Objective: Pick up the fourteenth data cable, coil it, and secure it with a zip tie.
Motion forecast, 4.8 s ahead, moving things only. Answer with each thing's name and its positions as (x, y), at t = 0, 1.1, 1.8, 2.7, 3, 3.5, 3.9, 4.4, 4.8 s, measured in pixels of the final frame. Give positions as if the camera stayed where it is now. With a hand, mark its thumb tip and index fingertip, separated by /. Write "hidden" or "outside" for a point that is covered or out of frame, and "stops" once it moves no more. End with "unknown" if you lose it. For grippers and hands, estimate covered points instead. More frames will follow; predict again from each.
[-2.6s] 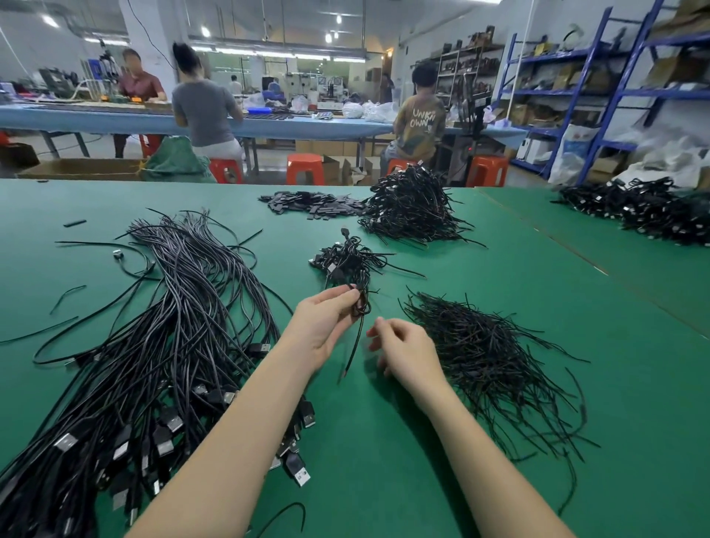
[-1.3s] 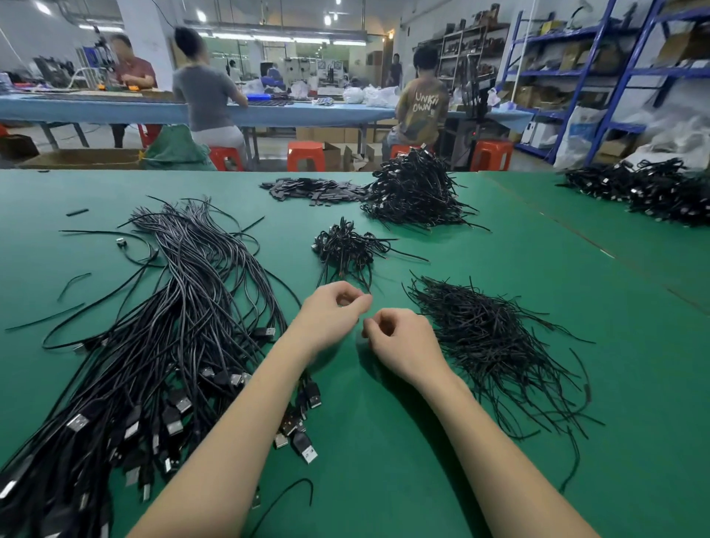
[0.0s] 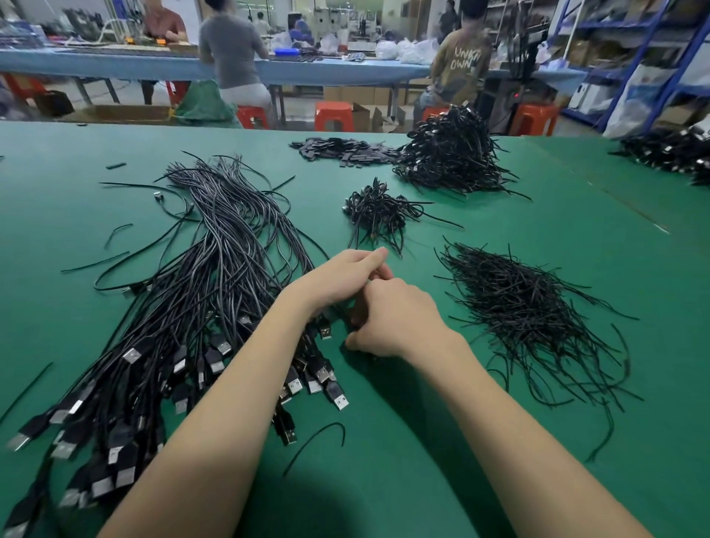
black USB data cable: (351, 315) (400, 258) (444, 210) (399, 222) (379, 236) (409, 265) (385, 236) (402, 243) (411, 225)
left hand: (385, 248)/(391, 283) (393, 195)/(432, 202) (419, 221)/(450, 255) (396, 211)/(419, 242) (360, 185)/(407, 186) (415, 231)/(430, 269) (375, 199)/(404, 211) (398, 205)/(402, 234) (409, 226)/(413, 237)
right hand: (347, 334)/(359, 308) (431, 219)/(376, 275) (451, 210)/(448, 206) (418, 225)/(410, 219) (387, 285)/(394, 285) (438, 232)/(425, 225) (396, 272)/(394, 272) (418, 233)/(416, 228) (426, 225)/(424, 215)

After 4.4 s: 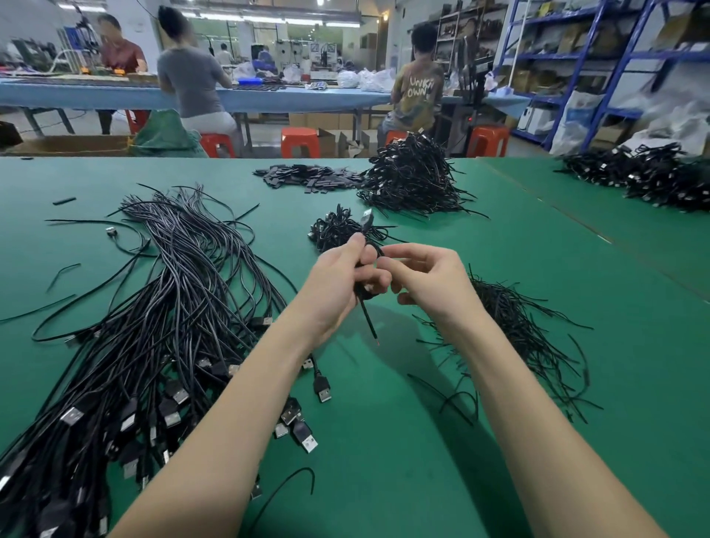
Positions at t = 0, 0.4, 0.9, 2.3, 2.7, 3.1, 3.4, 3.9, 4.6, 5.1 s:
black USB data cable: (365, 272) (372, 253) (394, 259) (376, 276) (372, 274) (375, 270) (374, 279) (375, 275) (362, 268) (403, 299)
thin black zip tie: hidden hidden hidden (420, 294) (404, 241) (388, 271) (376, 254) (378, 268) (375, 264) (410, 306)
left hand: (359, 234)/(363, 263) (371, 254)/(376, 264) (383, 279)/(402, 263) (369, 279)/(363, 282) (363, 282)/(356, 280) (370, 271)/(362, 277) (373, 272)/(368, 281) (371, 270)/(364, 278) (359, 263)/(350, 272) (399, 295)/(383, 297)
right hand: (380, 261)/(378, 256) (387, 253)/(384, 243) (372, 249)/(381, 243) (421, 292)/(423, 293) (413, 242)/(411, 234) (378, 271)/(371, 273) (375, 263)/(367, 262) (384, 268)/(371, 265) (381, 261)/(378, 257) (408, 306)/(413, 300)

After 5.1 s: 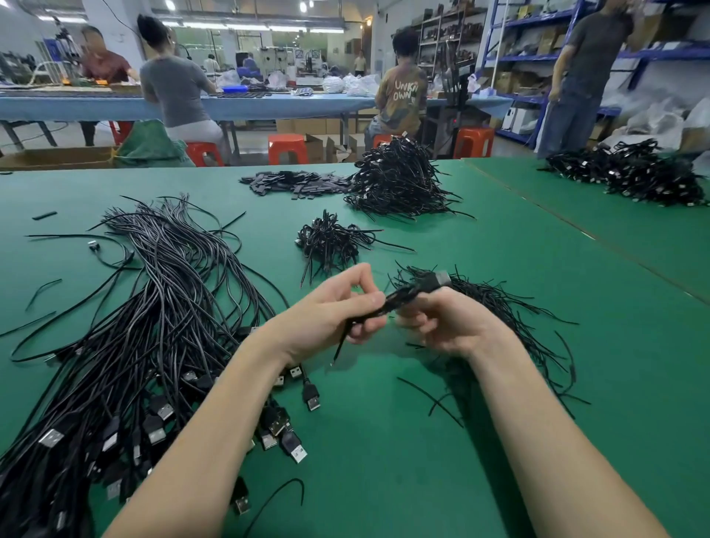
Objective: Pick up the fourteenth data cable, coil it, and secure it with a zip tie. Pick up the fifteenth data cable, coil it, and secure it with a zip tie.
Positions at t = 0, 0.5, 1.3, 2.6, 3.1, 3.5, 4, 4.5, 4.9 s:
black USB data cable: (388, 303) (367, 300) (359, 290) (362, 277) (351, 283) (347, 284) (345, 291) (344, 294) (348, 278)
thin black zip tie: (396, 310) (372, 278) (377, 270) (370, 274) (361, 274) (354, 279) (356, 280) stops
left hand: (384, 299)/(368, 302) (374, 287)/(368, 291) (375, 283)/(375, 281) (367, 274)/(366, 260) (357, 273)/(355, 262) (355, 272)/(353, 268) (355, 277)/(354, 272) (355, 286)/(354, 278) (354, 278)/(346, 268)
right hand: (395, 309)/(399, 303) (377, 277)/(377, 280) (376, 271)/(380, 277) (365, 273)/(371, 280) (368, 272)/(368, 284) (353, 285)/(364, 271) (358, 280)/(359, 282) (363, 287)/(362, 296) (359, 289)/(354, 297)

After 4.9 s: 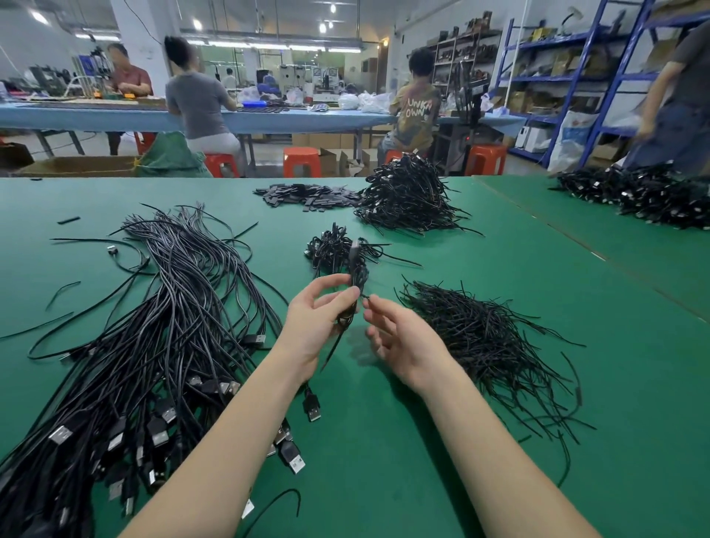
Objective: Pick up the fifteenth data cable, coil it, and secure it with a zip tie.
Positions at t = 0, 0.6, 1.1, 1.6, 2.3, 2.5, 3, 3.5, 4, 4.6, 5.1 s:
black USB data cable: (353, 291) (360, 254) hidden hidden hidden hidden hidden hidden hidden hidden hidden
black USB data cable: hidden hidden hidden (306, 381) (357, 305) (357, 297) (355, 313) (390, 273) (333, 309) (349, 286) (301, 271)
left hand: (359, 291)/(352, 280) (363, 259)/(348, 239) (342, 310)/(343, 319) (323, 301)/(332, 328) (368, 311)/(349, 336) (367, 275)/(363, 309) (290, 243)/(300, 250) (370, 281)/(400, 314) (324, 253)/(368, 259) (345, 269)/(364, 307) (288, 224)/(336, 225)
right hand: (363, 301)/(359, 309) (349, 322)/(342, 341) (341, 333)/(336, 351) (295, 372)/(321, 365) (364, 287)/(369, 273) (407, 250)/(365, 264) (367, 309)/(350, 327) (399, 258)/(399, 258) (371, 356)/(368, 332) (352, 275)/(348, 264) (334, 336)/(347, 360)

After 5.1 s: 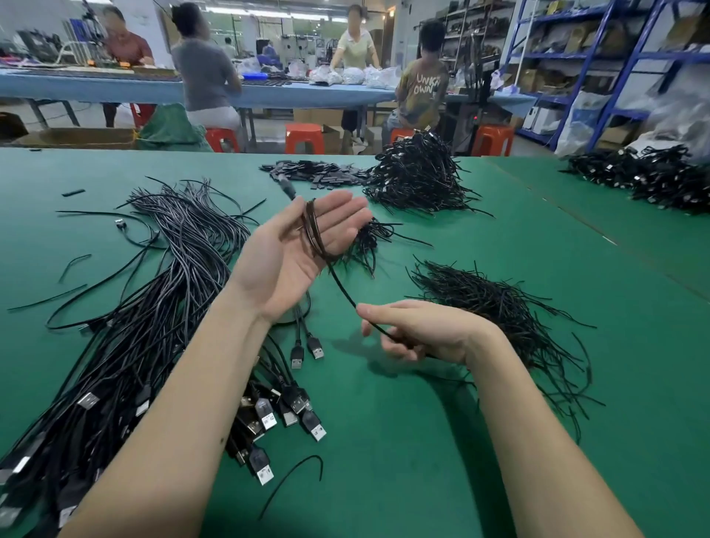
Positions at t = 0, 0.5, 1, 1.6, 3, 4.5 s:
black USB data cable: (321, 246) (356, 295) (371, 275) (372, 256) (365, 263) (380, 262)
thin black zip tie: hidden hidden hidden hidden (415, 308) (385, 279)
left hand: (310, 198)/(359, 200) (360, 266)/(386, 289) (350, 240)/(339, 260) (370, 258)/(377, 256) (353, 265)/(353, 270) (371, 256)/(365, 270)
right hand: (352, 312)/(364, 336) (389, 255)/(377, 246) (383, 279)/(370, 280) (388, 254)/(380, 252) (415, 310)/(421, 309) (386, 281)/(387, 275)

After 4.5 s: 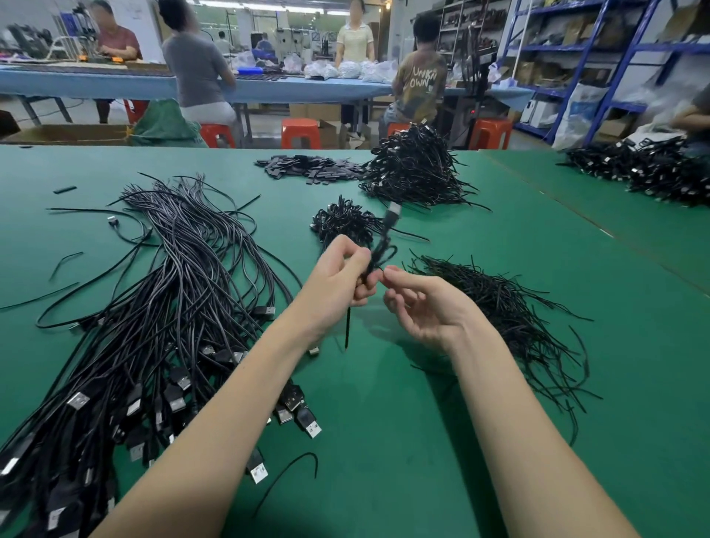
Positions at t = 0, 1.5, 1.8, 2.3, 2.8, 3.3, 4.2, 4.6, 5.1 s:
black USB data cable: (375, 257) (362, 273) (372, 272) (369, 264) (364, 258) (358, 268) (359, 267) (358, 265) (367, 258)
thin black zip tie: (380, 274) (374, 256) (377, 256) (379, 260) (373, 254) (368, 264) (371, 265) stops
left hand: (366, 251)/(360, 265) (372, 267)/(374, 259) (371, 251)/(371, 256) (374, 256)/(364, 243) (365, 251)/(359, 241) (362, 259)/(354, 251) (362, 257)/(354, 248) (360, 257)/(354, 251) (369, 252)/(362, 238)
right hand: (381, 276)/(383, 271) (380, 257)/(376, 255) (385, 256)/(384, 252) (388, 261)/(392, 244) (379, 259)/(377, 254) (391, 270)/(378, 253) (376, 264)/(376, 266) (375, 275)/(378, 258) (372, 266)/(370, 268)

